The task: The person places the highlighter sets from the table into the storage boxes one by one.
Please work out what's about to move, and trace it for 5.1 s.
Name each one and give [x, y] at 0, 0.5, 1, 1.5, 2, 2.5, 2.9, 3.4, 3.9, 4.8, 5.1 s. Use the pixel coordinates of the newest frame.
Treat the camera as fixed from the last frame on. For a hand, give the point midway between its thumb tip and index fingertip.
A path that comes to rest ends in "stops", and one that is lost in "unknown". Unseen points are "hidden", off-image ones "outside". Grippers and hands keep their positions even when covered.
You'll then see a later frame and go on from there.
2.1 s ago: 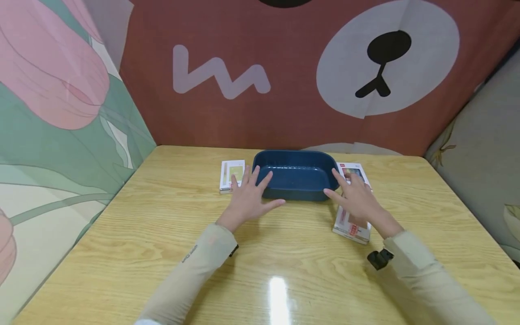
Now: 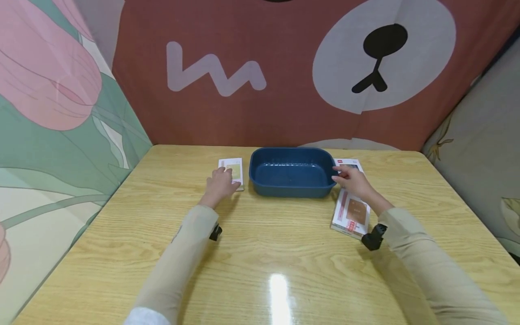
white highlighter box with yellow panel: [232, 173] [232, 173] [232, 173] [231, 173] [233, 172] [233, 171] [234, 170] [232, 171] [233, 170] [230, 160] [230, 158]
left hand: [237, 177] [238, 185] [237, 180] [240, 184] [237, 178] [234, 173] [234, 175] [226, 168] [227, 166] [218, 156] [219, 154]

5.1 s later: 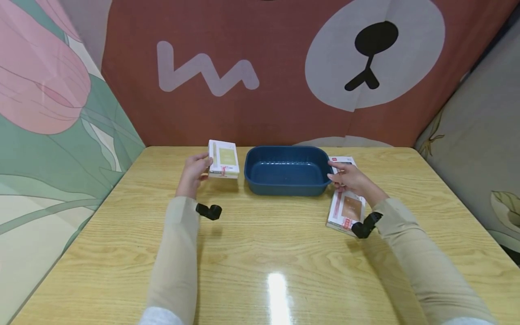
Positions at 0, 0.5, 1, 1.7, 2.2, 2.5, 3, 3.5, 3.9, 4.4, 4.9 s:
white highlighter box with yellow panel: [223, 159] [235, 158] [246, 159] [259, 161] [259, 163] [260, 163] [262, 165] [263, 165] stops
left hand: [213, 155] [225, 154] [238, 153] [252, 157] [255, 160] [257, 161] [260, 166] [261, 167] [262, 168] [259, 168] [256, 167]

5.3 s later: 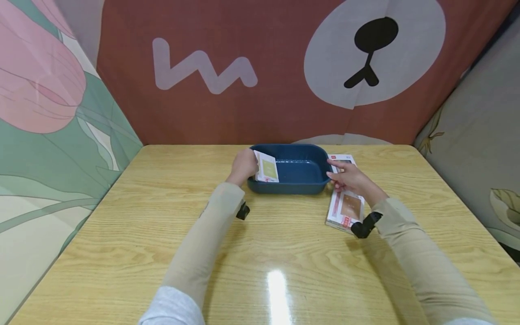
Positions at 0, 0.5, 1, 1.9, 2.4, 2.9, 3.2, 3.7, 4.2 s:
right hand: [330, 166] [331, 166] [331, 166] [330, 166] [340, 165] [352, 167] [351, 167] [351, 169] [350, 172]

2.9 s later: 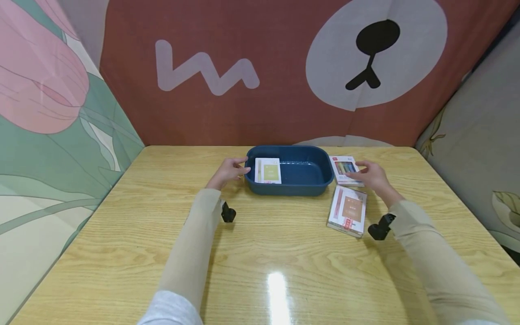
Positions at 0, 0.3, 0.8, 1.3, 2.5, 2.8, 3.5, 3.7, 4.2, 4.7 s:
white highlighter box with multicolor panel: [346, 170] [346, 170] [346, 170] [345, 169] [347, 167] [347, 168] [347, 170] [348, 170] [352, 169] [357, 162]
right hand: [354, 168] [352, 169] [352, 170] [351, 174] [354, 177] [359, 170] [363, 173] [363, 174] [367, 170] [369, 164]

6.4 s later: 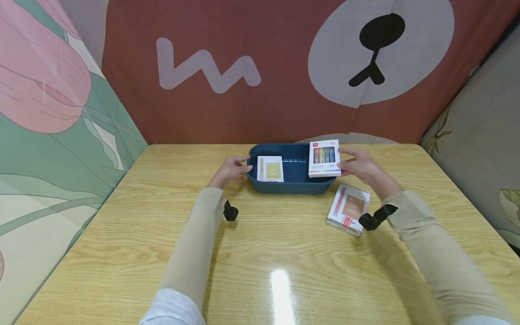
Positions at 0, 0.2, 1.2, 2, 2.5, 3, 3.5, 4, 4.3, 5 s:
white highlighter box with multicolor panel: [324, 158] [320, 159] [313, 163] [310, 166] [307, 171] stops
right hand: [341, 157] [336, 157] [325, 163] [324, 167] [322, 171] [322, 162] [327, 163] [339, 170] [345, 178] [349, 198]

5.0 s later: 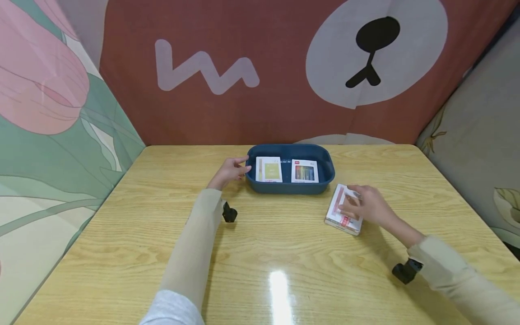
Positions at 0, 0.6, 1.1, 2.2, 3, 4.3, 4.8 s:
white highlighter box with orange-brown panel: [347, 209] [347, 209] [347, 209] [347, 201] [347, 202] [351, 196] [353, 195]
right hand: [346, 197] [344, 198] [342, 200] [350, 193] [345, 190] [363, 186] [367, 186]

